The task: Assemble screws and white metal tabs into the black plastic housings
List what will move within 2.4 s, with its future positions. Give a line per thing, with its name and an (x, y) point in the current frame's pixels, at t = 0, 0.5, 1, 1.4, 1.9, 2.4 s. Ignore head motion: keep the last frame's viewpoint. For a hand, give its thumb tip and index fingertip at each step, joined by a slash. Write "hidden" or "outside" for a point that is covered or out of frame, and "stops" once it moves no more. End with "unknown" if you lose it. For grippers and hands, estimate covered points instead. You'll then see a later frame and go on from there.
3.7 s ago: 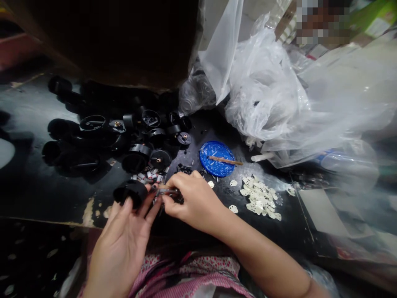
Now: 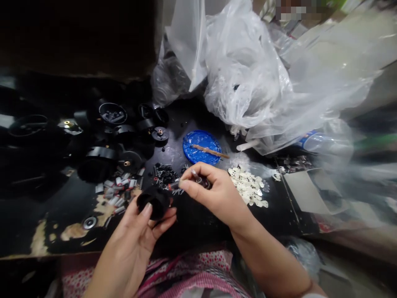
round black plastic housing: (153, 204) (146, 211) (154, 220) (155, 249) (130, 231) hidden
small dark-handled screwdriver: (201, 180) (196, 198) (199, 215) (201, 230) (173, 214) (148, 201)
small grey and red button with spring: (173, 185) (166, 203) (174, 215) (177, 255) hidden hidden
left hand: (152, 201)/(152, 195) (147, 214)/(142, 200) (154, 222)/(148, 204) (152, 247)/(153, 234) (136, 229)/(142, 210) unknown
right hand: (178, 183)/(182, 185) (170, 204)/(175, 203) (172, 223)/(174, 211) (178, 270)/(167, 246) (156, 220)/(151, 221) (149, 200)/(152, 200)

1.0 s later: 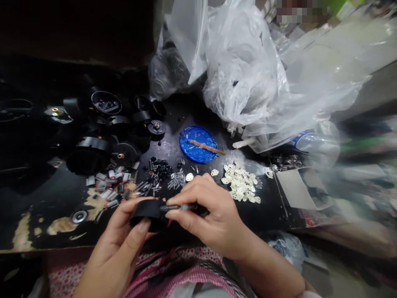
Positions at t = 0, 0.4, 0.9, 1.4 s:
round black plastic housing: (149, 214) (149, 242) (123, 224) hidden
small dark-handled screwdriver: (195, 208) (196, 223) (168, 207) (142, 195)
small grey and red button with spring: (169, 208) (171, 247) hidden hidden
left hand: (148, 215)/(143, 198) (146, 240)/(147, 228) (130, 221)/(136, 204) unknown
right hand: (167, 216)/(169, 204) (173, 262)/(162, 238) (150, 213)/(145, 214) (144, 194)/(147, 194)

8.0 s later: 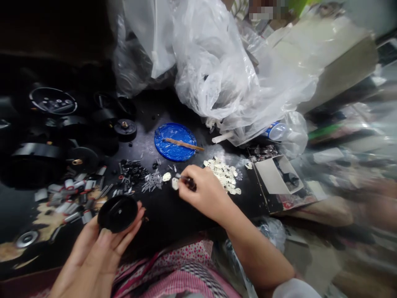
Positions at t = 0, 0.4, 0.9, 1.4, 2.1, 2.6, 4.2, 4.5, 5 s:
round black plastic housing: hidden (111, 212) (127, 216) (129, 217) (124, 226) (110, 237) outside outside outside
small dark-handled screwdriver: (189, 183) (151, 220) (136, 232) (138, 234) (138, 249) (117, 269) (150, 230) stops
white metal tab: (176, 184) (135, 218) (129, 220) (131, 219) (128, 227) (112, 241) hidden hidden hidden
right hand: (180, 183)/(182, 185) (138, 224)/(138, 220) (134, 227)/(133, 226) (140, 225)/(135, 227) (137, 234)/(131, 235) (114, 261)/(107, 258) (126, 237)/(140, 245) (132, 236)/(135, 241) (126, 240)/(142, 249)

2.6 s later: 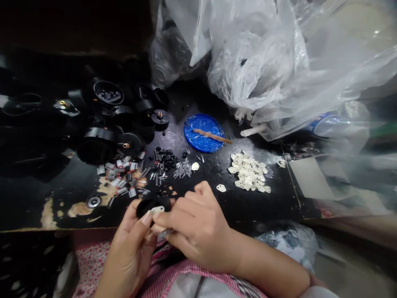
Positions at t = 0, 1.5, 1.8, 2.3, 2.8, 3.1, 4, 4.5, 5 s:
round black plastic housing: (153, 209) outside outside outside stops
round black plastic housing: (129, 145) (129, 145) (129, 145) (129, 145) (142, 186) (131, 204) (97, 207) (87, 211) (95, 195)
small dark-handled screwdriver: (164, 234) (185, 209) (185, 211) (186, 211) (182, 203) (163, 197) (148, 189) (148, 180) (144, 191)
left hand: (156, 210)/(149, 202) (20, 74)/(11, 63) (30, 104)/(20, 102) (130, 159)/(128, 138) (145, 196)/(136, 159) (121, 215)/(120, 197) (94, 209)/(92, 195) (93, 211)/(90, 194) (92, 204)/(97, 187)
right hand: (162, 228)/(155, 225) (168, 211)/(177, 220) (170, 212)/(172, 216) (168, 213)/(178, 224) (170, 211)/(157, 187) (143, 203)/(133, 187) (133, 193)/(134, 188) (133, 185)/(139, 182) (132, 194)/(135, 191)

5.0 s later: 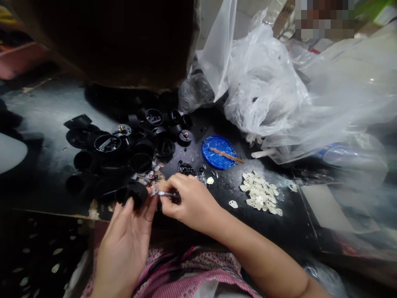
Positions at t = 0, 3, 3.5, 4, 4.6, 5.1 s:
round black plastic housing: (132, 194) hidden hidden (187, 195) (190, 197) (192, 210)
small dark-handled screwdriver: (171, 195) (236, 157) (232, 158) (240, 168) (224, 188) (225, 204)
small grey and red button with spring: (154, 190) hidden hidden (221, 169) (202, 188) (206, 207)
right hand: (162, 196)/(163, 194) (236, 158)/(236, 158) (229, 161)/(230, 161) (226, 166)/(228, 170) (207, 188)/(209, 189) (208, 215)/(203, 207)

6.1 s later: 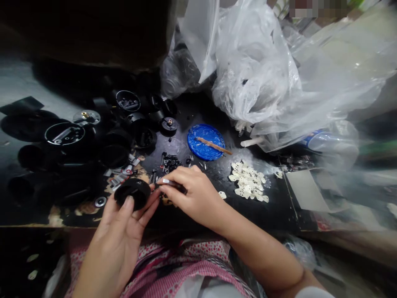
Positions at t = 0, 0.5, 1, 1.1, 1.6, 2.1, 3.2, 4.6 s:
round black plastic housing: (132, 194) (145, 197) (152, 208) (154, 210) (159, 214) (144, 205) hidden (172, 200)
small dark-handled screwdriver: (174, 185) (186, 195) (189, 204) (188, 208) (194, 212) (178, 203) (172, 183) (180, 205)
left hand: (135, 191)/(135, 178) (147, 195)/(144, 184) (156, 202)/(153, 190) (161, 207)/(154, 193) (159, 205)/(159, 198) (153, 204)/(148, 199) unknown
right hand: (160, 186)/(158, 185) (167, 195)/(170, 192) (168, 203)/(170, 202) (170, 209)/(170, 208) (172, 216)/(173, 213) (181, 217)/(167, 200) (173, 188)/(171, 187) (181, 200)/(179, 205)

